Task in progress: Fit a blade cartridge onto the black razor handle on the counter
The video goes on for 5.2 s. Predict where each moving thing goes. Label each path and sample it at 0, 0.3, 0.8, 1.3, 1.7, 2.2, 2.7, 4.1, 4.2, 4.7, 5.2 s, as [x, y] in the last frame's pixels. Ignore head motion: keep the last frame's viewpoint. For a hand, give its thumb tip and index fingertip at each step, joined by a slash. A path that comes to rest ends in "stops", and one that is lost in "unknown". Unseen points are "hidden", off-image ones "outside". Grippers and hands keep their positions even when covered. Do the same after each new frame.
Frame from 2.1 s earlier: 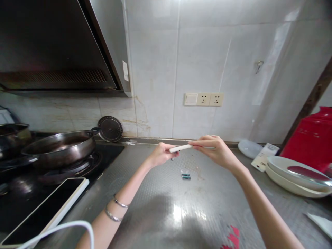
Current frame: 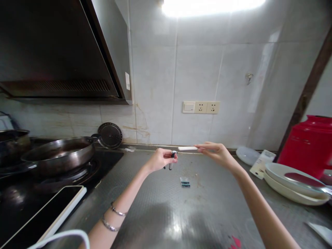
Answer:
grey and black razor handle: [172, 160] [172, 162] [173, 164] [173, 166] [173, 166] [169, 159] [167, 153] [167, 157] [167, 158] [167, 156] [166, 155]
white toothbrush: [200, 148] [198, 150] [199, 149] [198, 148] [195, 149] [196, 146] [186, 153] [179, 169] [183, 166] [180, 167] [175, 175]
left hand: [177, 162]/[177, 160] [179, 162]/[178, 160] [179, 162]/[178, 161] [179, 162]/[178, 161] [179, 161]/[178, 161] [176, 157]/[172, 156] [172, 150]/[170, 153] [173, 153]/[168, 163] stops
right hand: [199, 150]/[194, 147] [198, 152]/[192, 148] [199, 150]/[194, 148] [198, 150]/[192, 147] [196, 150]/[190, 147] [197, 147]/[191, 144] [186, 154]/[181, 148] [176, 168]/[178, 159] [179, 165]/[180, 157] [177, 168]/[179, 158] [175, 169]/[177, 160]

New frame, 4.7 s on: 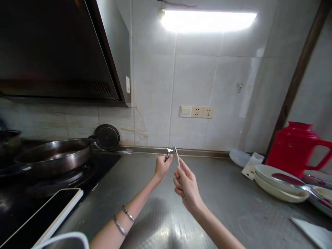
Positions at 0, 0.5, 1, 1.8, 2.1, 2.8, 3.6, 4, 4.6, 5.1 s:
white toothbrush: [179, 167] [175, 175] [180, 169] [182, 164] [183, 168] [182, 174] [180, 167] [201, 140] [207, 143] [207, 145]
left hand: [172, 154]/[167, 163] [172, 154]/[167, 163] [173, 154]/[168, 163] [174, 153]/[169, 162] [175, 153]/[169, 162] [174, 153]/[168, 161] [174, 152]/[168, 159] [169, 147]/[165, 152] [174, 155]/[172, 159] [173, 152]/[177, 157]
right hand: [177, 168]/[178, 159] [175, 169]/[176, 161] [177, 170]/[178, 160] [180, 166]/[179, 156] [181, 168]/[180, 158] [180, 171]/[180, 160] [178, 168]/[180, 157] [201, 141]/[197, 131] [206, 145]/[201, 140] [206, 143]/[202, 147]

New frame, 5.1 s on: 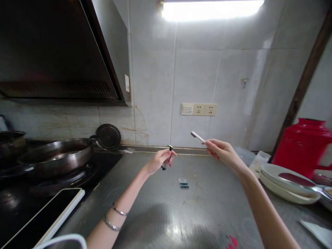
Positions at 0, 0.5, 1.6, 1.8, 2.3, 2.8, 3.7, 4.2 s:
grey and black razor handle: [167, 159] [170, 161] [170, 160] [171, 161] [170, 164] [171, 170] [171, 173] [173, 174]
white toothbrush: [208, 145] [195, 152] [194, 153] [196, 153] [197, 152] [198, 152] [194, 155] [195, 155]
left hand: [172, 152]/[177, 157] [177, 155]/[176, 162] [177, 155]/[174, 162] [178, 156]/[174, 163] [176, 155]/[176, 161] [176, 159]/[180, 169] [177, 163]/[178, 170] [179, 165]/[180, 172]
right hand: [207, 143]/[203, 146] [190, 152]/[199, 160] [191, 153]/[199, 161] [192, 152]/[200, 160] [193, 150]/[198, 159] [194, 149]/[199, 158] [191, 153]/[194, 159] [191, 154]/[194, 159]

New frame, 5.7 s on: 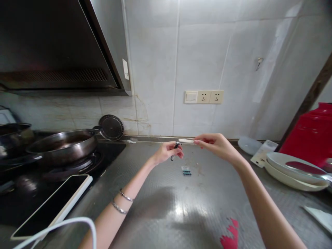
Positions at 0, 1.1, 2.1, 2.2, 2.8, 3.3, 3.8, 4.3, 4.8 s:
white toothbrush: [199, 142] [194, 149] [192, 148] [193, 147] [193, 154] [195, 147] [194, 148] [194, 150] [185, 153]
right hand: [196, 142]/[195, 144] [191, 149]/[192, 153] [189, 146]/[194, 155] [189, 145]/[196, 154] [189, 152]/[198, 159] [191, 148]/[200, 155] [190, 151]/[200, 157] [192, 149]/[195, 157] [182, 146]/[180, 150]

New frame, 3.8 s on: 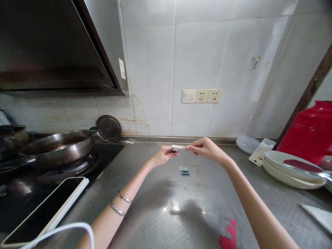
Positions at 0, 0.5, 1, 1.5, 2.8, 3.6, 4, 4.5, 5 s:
grey and black razor handle: [173, 153] [170, 156] [170, 156] [169, 155] [169, 156] [170, 156] [171, 158] [169, 166] [171, 173]
white toothbrush: [191, 148] [192, 150] [183, 153] [176, 165] [174, 169] [175, 170] [191, 142] [188, 153] [186, 158]
left hand: [178, 155]/[178, 156] [179, 153]/[177, 154] [177, 150]/[174, 153] [174, 151]/[174, 153] [175, 151]/[173, 153] [176, 151]/[174, 154] [177, 149]/[175, 153] [172, 156]/[172, 164] [173, 163]/[174, 168]
right hand: [187, 151]/[198, 158] [189, 149]/[193, 157] [179, 146]/[177, 151] [174, 157]/[174, 166] [173, 159]/[173, 167] [175, 161]/[174, 170] [189, 138]/[185, 139] [182, 150]/[188, 159] [176, 155]/[183, 163]

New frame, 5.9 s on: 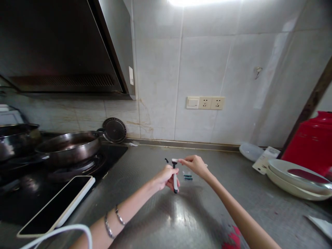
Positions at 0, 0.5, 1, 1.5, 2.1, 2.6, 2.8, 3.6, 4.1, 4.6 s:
grey and black razor handle: [175, 178] [175, 179] [176, 181] [176, 182] [177, 182] [176, 179] [171, 169] [168, 163] stops
white toothbrush: [189, 163] [192, 161] [189, 163] [191, 163] [192, 162] [194, 160] [193, 158] [185, 184] [182, 189] [182, 190]
left hand: [178, 167]/[178, 172] [177, 170]/[178, 173] [180, 171]/[179, 174] [179, 173]/[180, 175] [181, 172]/[181, 176] [181, 168]/[179, 173] [174, 160]/[174, 165] [174, 153]/[171, 158] [175, 155]/[172, 160] [175, 156]/[173, 160]
right hand: [180, 160]/[184, 167] [183, 159]/[187, 167] [182, 161]/[187, 169] [182, 161]/[187, 168] [184, 161]/[190, 169] [188, 158]/[189, 163] [189, 158]/[184, 156] [182, 172]/[183, 178] [181, 178]/[181, 180] [190, 169]/[191, 173]

